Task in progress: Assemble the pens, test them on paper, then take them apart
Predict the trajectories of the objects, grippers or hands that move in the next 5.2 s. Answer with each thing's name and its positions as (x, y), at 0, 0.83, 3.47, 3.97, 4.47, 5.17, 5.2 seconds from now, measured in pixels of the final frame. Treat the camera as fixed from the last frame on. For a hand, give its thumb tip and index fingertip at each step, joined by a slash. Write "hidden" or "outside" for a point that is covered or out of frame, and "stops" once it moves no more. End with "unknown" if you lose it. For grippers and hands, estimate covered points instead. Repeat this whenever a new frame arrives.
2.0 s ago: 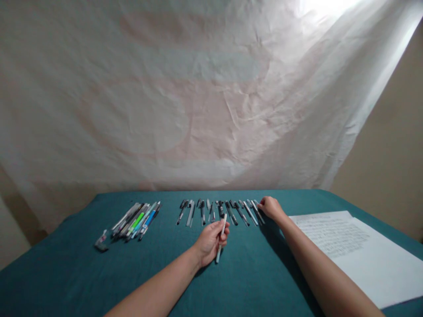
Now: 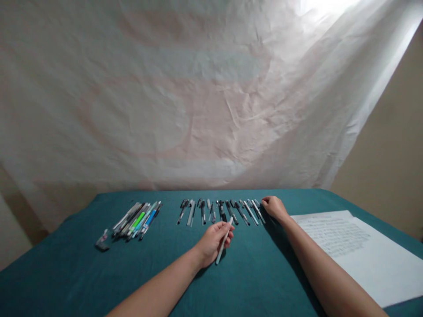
white pen barrel: (224, 241) (241, 202) (266, 216) stops
thin dark-tipped ink refill: (263, 208) hidden (263, 217) stops
clear pen with black grip: hidden hidden hidden hidden (152, 219) (152, 254) (151, 255)
black pen cap: hidden hidden hidden hidden (160, 207) (168, 229) (168, 230)
left hand: (229, 225)/(232, 230) (216, 213)/(221, 214) (157, 212)/(156, 212) (152, 210)/(154, 212) (159, 211)/(157, 213) (166, 228)/(168, 235) (166, 229)/(168, 235)
right hand: (261, 201)/(260, 205) (244, 206)/(246, 210) unknown

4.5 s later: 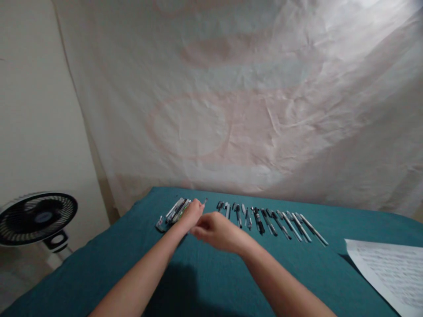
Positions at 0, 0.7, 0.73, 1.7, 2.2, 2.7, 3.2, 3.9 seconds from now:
clear pen with black grip: (198, 211) (201, 241) (201, 241) (202, 240) (195, 237) (194, 237) (196, 236) (198, 234)
black pen cap: (204, 203) (213, 223) (213, 224) (215, 220) (212, 228) stops
left hand: (203, 206)/(201, 207) (212, 221)/(213, 228) (212, 222)/(213, 228) (214, 224)/(217, 229) (207, 226)/(207, 223) (207, 225)/(207, 223) (201, 218)/(205, 219) (202, 217)/(205, 216)
right hand: (189, 246)/(193, 250) (214, 214)/(213, 221) (214, 214)/(213, 221) (216, 215)/(215, 221) (212, 221)/(212, 224) (210, 230)/(208, 228) (209, 231)/(207, 228) (211, 231)/(207, 224)

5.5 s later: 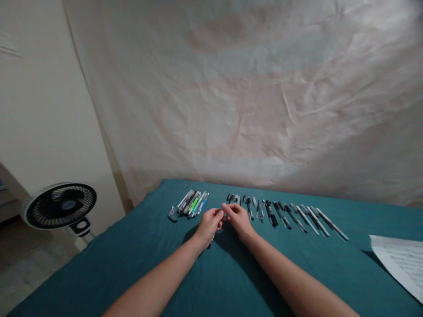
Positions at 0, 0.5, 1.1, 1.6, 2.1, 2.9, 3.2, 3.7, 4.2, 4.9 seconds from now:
clear pen with black grip: (215, 230) (216, 229) (216, 231) (217, 230) (217, 231) (207, 225) (207, 225) (207, 225) (212, 230) (210, 227)
small pen tip cone: (223, 209) (224, 209) (224, 209) (224, 209) (225, 209) (217, 219) (217, 223) (216, 223) hidden hidden
thin clear ink refill: hidden hidden hidden hidden hidden hidden hidden hidden (221, 209) (237, 205)
left hand: (225, 211)/(226, 213) (225, 212)/(227, 219) (224, 210)/(228, 219) (225, 210)/(229, 218) (225, 211)/(228, 218) (212, 204)/(212, 208) (212, 205)/(211, 208) (212, 205)/(211, 209) (219, 208)/(220, 211) (222, 211)/(222, 215)
right hand: (226, 206)/(225, 210) (226, 206)/(225, 212) (226, 207)/(225, 212) (227, 207)/(225, 211) (227, 206)/(226, 212) (219, 223)/(216, 219) (219, 226)/(218, 225) (217, 225)/(219, 224) (224, 207)/(222, 210) (254, 188)/(252, 192)

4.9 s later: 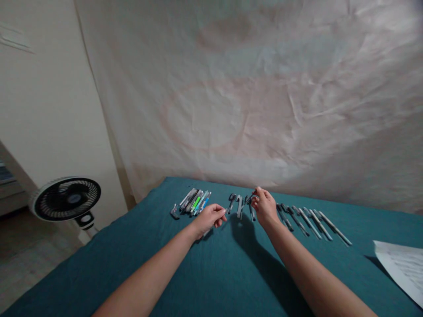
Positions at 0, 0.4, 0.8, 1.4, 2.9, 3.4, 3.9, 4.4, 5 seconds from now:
clear pen with black grip: (213, 225) (210, 222) (214, 222) (231, 230) (225, 233) stops
thin clear ink refill: (240, 204) (225, 236) stops
blue pen: (204, 204) (204, 204) (204, 204) (204, 204) (214, 203) (324, 254) (382, 289) (368, 288) (363, 288)
white and grey pen grip section: hidden hidden hidden hidden hidden (254, 245) (274, 227) (271, 231) (271, 233)
left hand: (225, 210)/(225, 214) (218, 207)/(218, 206) (215, 204)/(215, 204) (213, 207)/(214, 206) (206, 206)/(202, 208) (257, 236)/(259, 245) (271, 224)/(275, 225) (266, 226)/(271, 226) (267, 227)/(269, 227)
right hand: (257, 189)/(255, 192) (225, 214)/(228, 220) (223, 216)/(225, 220) (227, 230)/(229, 220) (236, 238)/(238, 237) (277, 227)/(261, 231) (293, 244)/(285, 253) (292, 248)/(278, 255) (285, 256)/(281, 260)

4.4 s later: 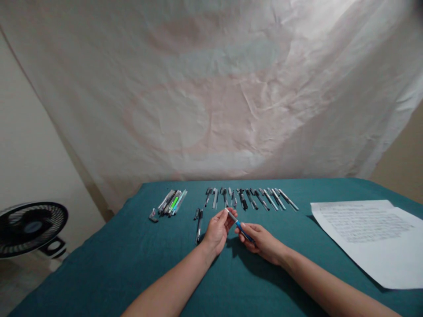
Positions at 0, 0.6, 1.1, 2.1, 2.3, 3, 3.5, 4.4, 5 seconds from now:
white and grey pen grip section: (231, 215) (231, 216) (233, 212) (230, 214) (229, 214) (232, 211) (231, 212) (230, 212) (224, 208)
left hand: (227, 211)/(232, 210) (227, 212)/(231, 212) (233, 214)/(236, 209) (234, 217)/(233, 216) (234, 218)/(232, 219) (237, 218)/(239, 214) (236, 218)/(236, 218) (235, 217)/(234, 218) (227, 210)/(226, 210)
right hand: (244, 224)/(237, 232) (238, 231)/(239, 235) (243, 222)/(239, 232) (241, 225)/(239, 235) (241, 225)/(237, 236) (244, 221)/(238, 231) (241, 226)/(240, 234) (244, 223)/(238, 234) (240, 229)/(237, 228)

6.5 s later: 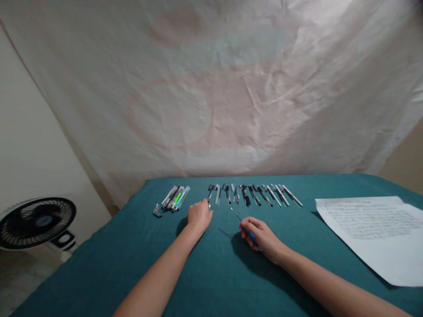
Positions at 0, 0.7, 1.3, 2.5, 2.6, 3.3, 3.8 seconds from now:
clear pen with black grip: hidden (201, 222) (199, 222) (196, 232) stops
thin metal-tipped ink refill: (237, 215) (236, 215) (236, 215) (233, 214) (233, 214) (239, 216) (216, 221)
left hand: (212, 211)/(207, 207) (208, 224)/(198, 220) (204, 222)/(195, 219) (211, 218)/(210, 215) (212, 218)/(212, 215) (236, 212)/(238, 214) (217, 209)/(214, 215)

